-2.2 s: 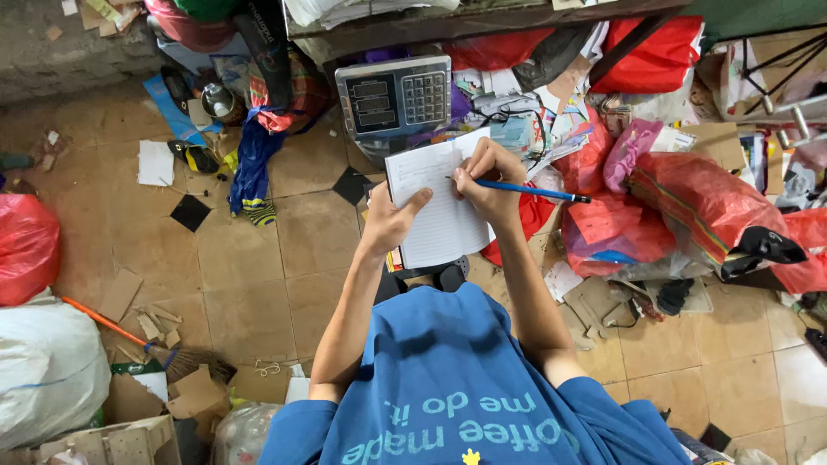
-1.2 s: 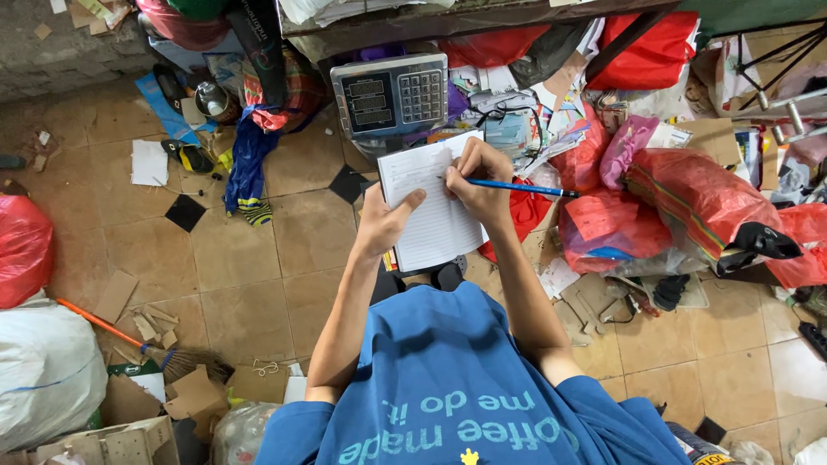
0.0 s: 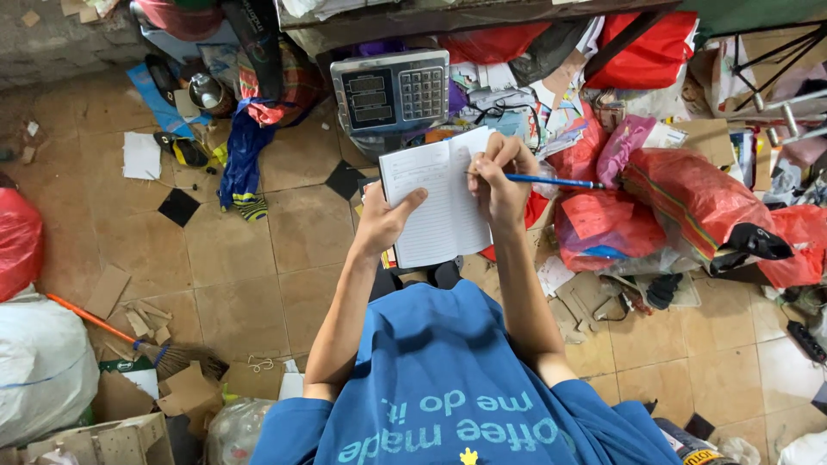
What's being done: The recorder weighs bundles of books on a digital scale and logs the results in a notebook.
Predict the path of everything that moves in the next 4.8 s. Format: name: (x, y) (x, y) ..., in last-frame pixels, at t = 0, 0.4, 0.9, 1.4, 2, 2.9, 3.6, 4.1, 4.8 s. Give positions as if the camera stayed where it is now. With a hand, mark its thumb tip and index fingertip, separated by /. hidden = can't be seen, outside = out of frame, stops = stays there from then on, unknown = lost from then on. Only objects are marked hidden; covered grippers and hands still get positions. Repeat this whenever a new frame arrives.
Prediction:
black pocket notebook: (439, 198) (440, 200) (424, 200) (400, 198) (416, 194) (465, 195) (445, 192) (434, 202) (418, 212)
blue pencil: (538, 180) (531, 194) (515, 208) (508, 203) (500, 203) (461, 209) (438, 199) (438, 199) hidden
left hand: (425, 192)/(429, 180) (424, 195)/(428, 182) (400, 194)/(403, 181) (376, 187)/(383, 174) (386, 177)/(410, 171) (441, 185)/(445, 165) (418, 185)/(426, 170) (403, 198)/(413, 186) (410, 191)/(423, 206)
right hand: (481, 158)/(497, 170) (471, 167)/(491, 179) (471, 164)/(497, 167) (449, 177)/(476, 174) (461, 164)/(484, 168) (468, 174)/(455, 146) (484, 187)/(488, 160) (468, 202)/(467, 178) (410, 239)/(429, 202)

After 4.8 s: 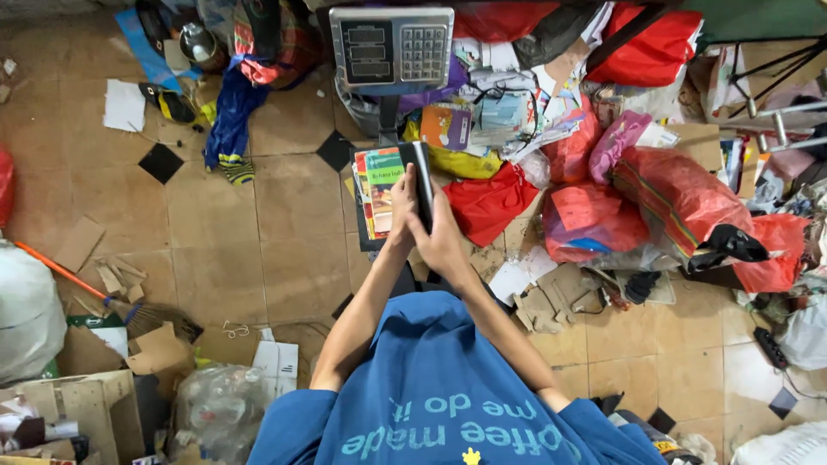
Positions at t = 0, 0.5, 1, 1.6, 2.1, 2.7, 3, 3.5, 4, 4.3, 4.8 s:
black pocket notebook: (417, 187) (576, 173) (686, 155) (686, 71) outside outside outside stops
green Bahasa Indonesia book stack: (384, 191) (384, 191) (384, 191) (384, 191) (384, 191) (384, 191) (384, 191) (384, 191) (384, 191) (384, 191) (397, 164)
left hand: (410, 168)/(422, 184) (528, 174)/(516, 157) (606, 162)/(591, 150) (618, 96)/(607, 92) (639, 95)/(618, 79) (601, 154)/(581, 140) (588, 177)/(568, 163) (486, 223)/(472, 207) (398, 238)/(382, 226) (380, 221)/(364, 208) (383, 190)/(380, 181)
right hand: (408, 214)/(430, 178) (541, 205)/(542, 198) (620, 200)/(625, 184) (632, 134)/(638, 121) (657, 23)/(666, 17) (653, 18)/(653, 35) (600, 136)/(606, 125) (485, 239)/(485, 225) (413, 240)/(413, 215) (403, 216)/(407, 196) (413, 199)/(426, 184)

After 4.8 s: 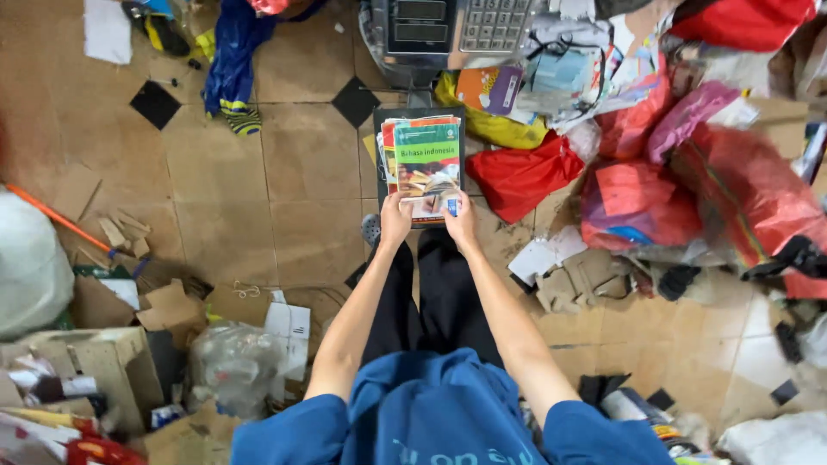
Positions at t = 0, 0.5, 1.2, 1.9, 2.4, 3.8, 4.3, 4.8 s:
green Bahasa Indonesia book stack: (428, 168) (425, 186) (407, 214) (452, 27) outside outside outside outside
left hand: (410, 204)/(407, 191) (414, 195)/(388, 187) (383, 219)/(379, 207) (370, 80)/(366, 56) outside outside (357, 100)/(333, 64) (372, 208)/(353, 185)
right hand: (441, 209)/(458, 192) (435, 206)/(455, 196) (428, 235)/(423, 224) (459, 93)/(466, 73) outside outside (482, 74)/(499, 55) (445, 193)/(453, 177)

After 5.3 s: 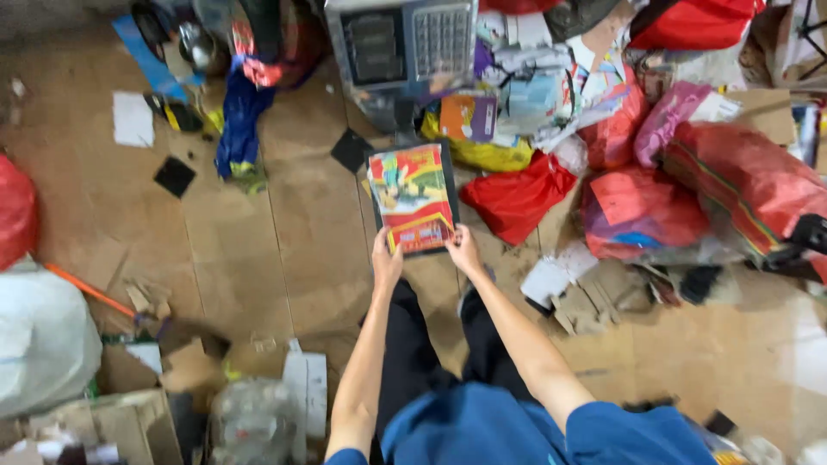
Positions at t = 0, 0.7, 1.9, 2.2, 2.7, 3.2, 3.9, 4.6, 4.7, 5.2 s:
red-covered book stack: (412, 198) (402, 205) (412, 237) (444, 230) (452, 127) outside outside outside outside outside
left hand: (400, 242)/(386, 226) (388, 236)/(381, 228) (389, 250)/(378, 226) (416, 244)/(405, 212) (401, 229)/(381, 186) (328, 46)/outside outside outside outside (351, 132)/(325, 106)
right hand: (444, 235)/(454, 220) (426, 232)/(431, 229) (456, 271)/(448, 246) (478, 248)/(474, 217) (468, 180)/(478, 155) (435, 78)/(466, 38) outside outside outside (484, 99)/(500, 85)

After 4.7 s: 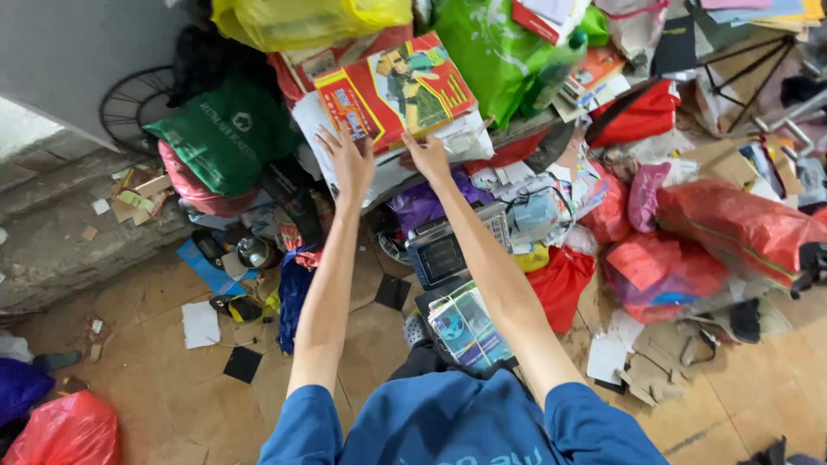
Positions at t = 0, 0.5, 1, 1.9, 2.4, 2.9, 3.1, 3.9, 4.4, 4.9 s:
red-covered book stack: (395, 94) (383, 110) stops
string-tied bundle of books with blue cover: (470, 329) (470, 329) (470, 329) (470, 329) (461, 312) (467, 327) (469, 333) (521, 426) (526, 434) (539, 441)
left hand: (369, 135)/(339, 115) (390, 278)/(364, 264) (451, 340)/(428, 322) (473, 357)/(455, 342) (465, 342)/(458, 323) (467, 347)/(465, 341) (469, 353)/(467, 346) (449, 411)/(445, 402) (452, 402)/(486, 386) (517, 407)/(512, 389)
right hand: (401, 129)/(406, 134) (498, 230)/(506, 218) (521, 323)/(523, 314) (496, 349)/(491, 337) (473, 327)/(462, 315) (477, 341)/(473, 338) (478, 345)/(477, 342) (506, 421)/(520, 418) (525, 438)/(554, 441) outside

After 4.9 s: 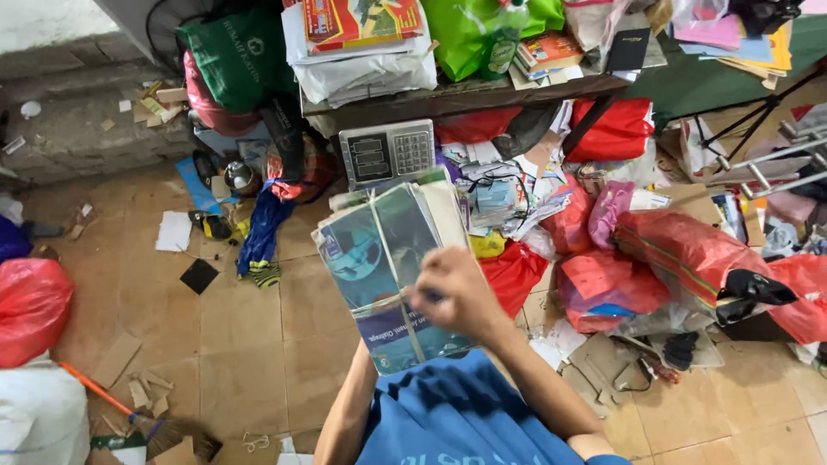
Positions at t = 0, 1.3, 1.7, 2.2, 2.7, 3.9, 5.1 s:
string-tied bundle of books with blue cover: (398, 275) (430, 174) (401, 70) (385, 40) (384, 24) (357, 15) hidden
left hand: (418, 314)/(419, 300) (358, 216)/(349, 171) (335, 100)/(314, 70) (322, 15)/(340, 30) outside (337, 156)/(302, 135) (465, 335)/(444, 299)
right hand: (408, 295)/(428, 289) (489, 203)/(450, 185) (438, 113)/(426, 101) (391, 53)/(430, 102) (388, 61)/(433, 84) (468, 198)/(490, 191) (485, 329)/(500, 310)

